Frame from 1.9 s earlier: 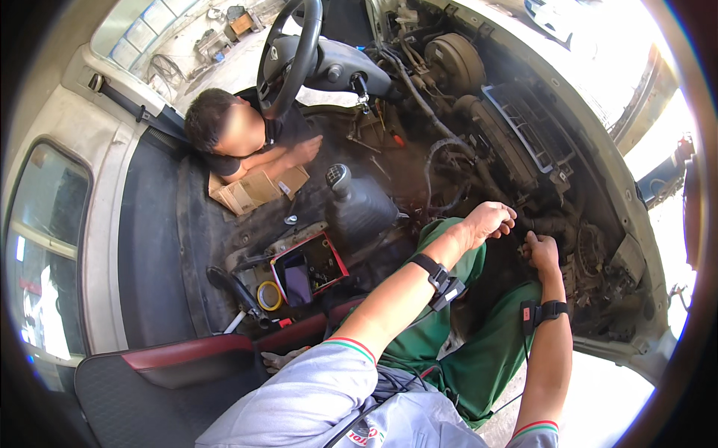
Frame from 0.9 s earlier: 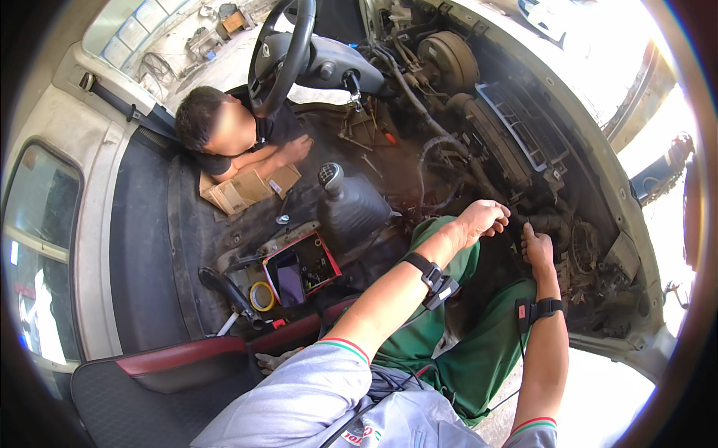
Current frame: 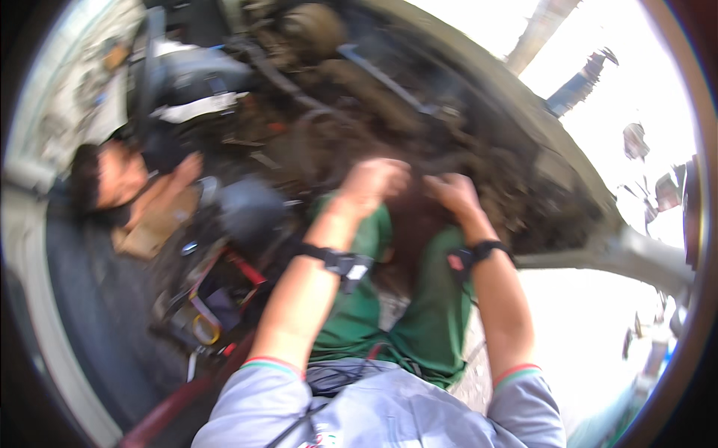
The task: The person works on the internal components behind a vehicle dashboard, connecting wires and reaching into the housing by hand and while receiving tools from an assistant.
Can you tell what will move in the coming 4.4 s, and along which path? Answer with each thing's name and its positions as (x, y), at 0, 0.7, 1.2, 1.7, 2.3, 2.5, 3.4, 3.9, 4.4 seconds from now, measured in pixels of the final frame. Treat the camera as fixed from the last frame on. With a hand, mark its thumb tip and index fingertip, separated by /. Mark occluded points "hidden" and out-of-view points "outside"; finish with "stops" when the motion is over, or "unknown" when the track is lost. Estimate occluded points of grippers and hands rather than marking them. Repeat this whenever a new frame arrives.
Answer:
left hand: (398, 171)/(407, 168) (385, 165)/(393, 164) (378, 157)/(385, 159) (378, 157)/(386, 160) (379, 159)/(386, 161) (377, 158)/(384, 160) (387, 158)/(392, 161) (397, 160)/(402, 163) (396, 160)/(402, 163)

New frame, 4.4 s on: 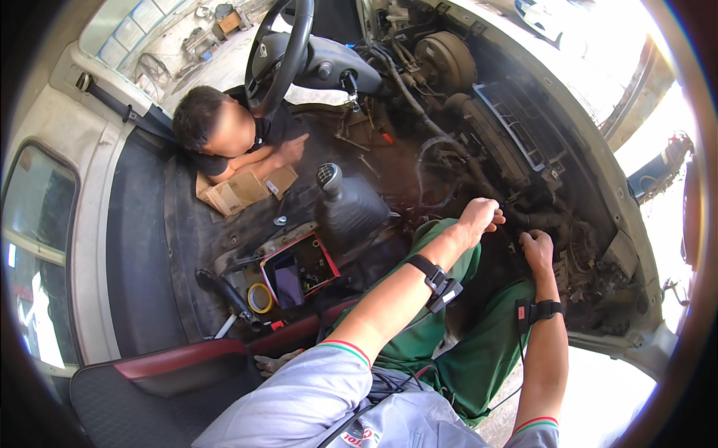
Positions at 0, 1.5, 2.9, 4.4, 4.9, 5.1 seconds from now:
left hand: (496, 204)/(500, 208) (479, 202)/(483, 203) (481, 203)/(486, 207) stops
right hand: (526, 235)/(524, 241) (511, 230)/(512, 236) stops

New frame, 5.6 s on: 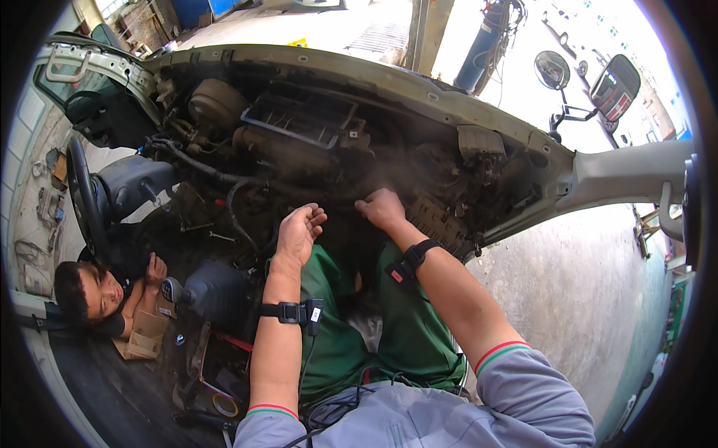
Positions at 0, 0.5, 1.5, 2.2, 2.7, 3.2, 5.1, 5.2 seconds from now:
black wiring harness: (346, 199) (345, 200) (344, 199) (322, 191) (322, 191) hidden hidden hidden
left hand: (308, 209)/(316, 206) (308, 208)/(316, 205) (308, 207)/(316, 205) (319, 211)/(328, 206) (308, 213)/(317, 210) (314, 173)/(323, 173) (320, 150)/(342, 163) (320, 150)/(344, 164)
right hand: (358, 206)/(366, 208) (358, 206)/(366, 209) (358, 196)/(364, 207) (355, 149)/(349, 165) (326, 151)/(335, 172) (325, 148)/(330, 175) (355, 137)/(347, 162) (354, 140)/(340, 161)

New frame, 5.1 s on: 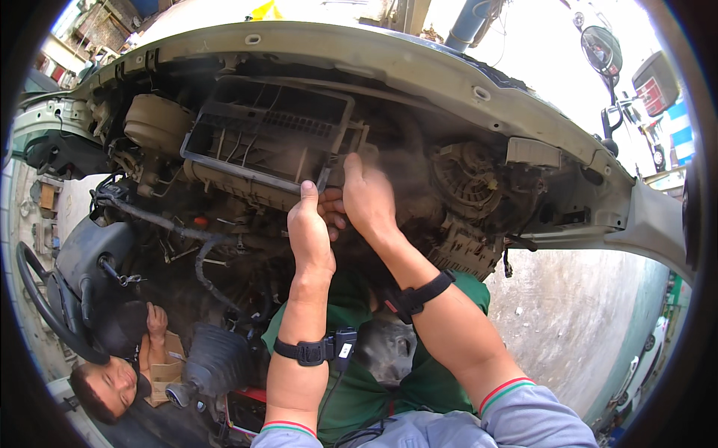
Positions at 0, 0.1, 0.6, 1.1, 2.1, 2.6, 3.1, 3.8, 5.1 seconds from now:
left hand: (304, 183)/(339, 198) (304, 182)/(341, 199) (309, 181)/(338, 209) (326, 182)/(315, 164) (332, 192)/(327, 165) (327, 188)/(321, 171) (328, 179)/(320, 172) (326, 188)/(317, 171) (340, 185)/(320, 180)
right hand: (354, 154)/(344, 186) (352, 158)/(335, 188) (348, 163)/(335, 190) (343, 164)/(334, 186) (344, 163)/(338, 185) (344, 164)/(335, 187) (338, 167)/(334, 190) (337, 196)/(347, 198) (332, 195)/(321, 211)

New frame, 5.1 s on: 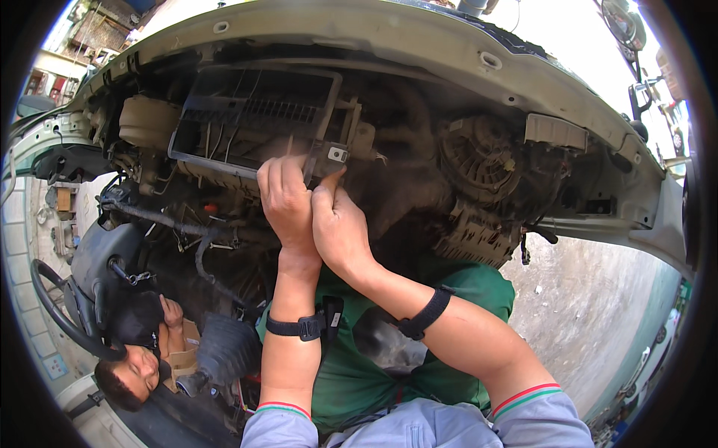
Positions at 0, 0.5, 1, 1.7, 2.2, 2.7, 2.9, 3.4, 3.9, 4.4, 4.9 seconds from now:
left hand: (335, 170)/(312, 167) (325, 170)/(312, 171) (331, 166)/(316, 172) (325, 169)/(313, 166) (332, 168)/(323, 168) (333, 154)/(326, 151) (334, 154)/(326, 151) (341, 151)/(337, 148) (324, 167)/(314, 167) (318, 168)/(309, 167) (319, 169)/(309, 166)
right hand: (326, 182)/(319, 198) (350, 147)/(350, 155) (335, 145)/(344, 143) (323, 167)/(351, 138) (338, 158)/(360, 135) (351, 136)/(370, 120) (355, 137)/(372, 119) (360, 137)/(377, 119) (333, 157)/(350, 139) (328, 160)/(344, 141) (326, 162)/(344, 144)

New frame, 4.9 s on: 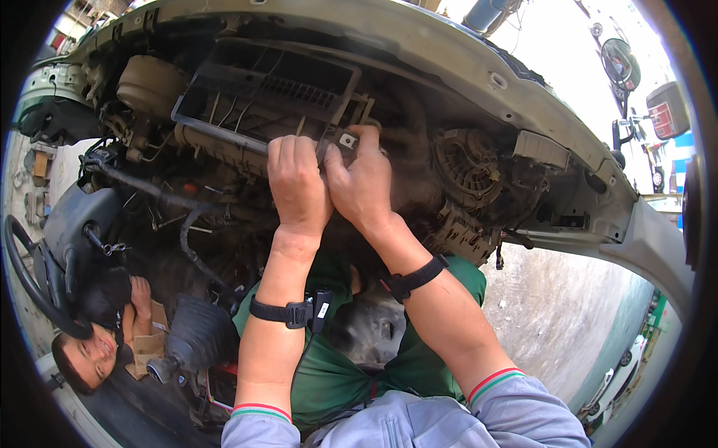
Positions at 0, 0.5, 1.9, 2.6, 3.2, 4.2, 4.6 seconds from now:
left hand: (323, 154)/(315, 150) (324, 153)/(316, 154) (325, 160)/(315, 159) (310, 172)/(313, 157) (315, 170)/(316, 152) (323, 164)/(316, 154) (322, 165)/(313, 158)
right hand: (333, 148)/(350, 135) (332, 148)/(351, 133) (319, 168)/(355, 131) (316, 165)/(353, 131) (322, 162)/(351, 133) (328, 157)/(354, 130) (329, 157)/(354, 131)

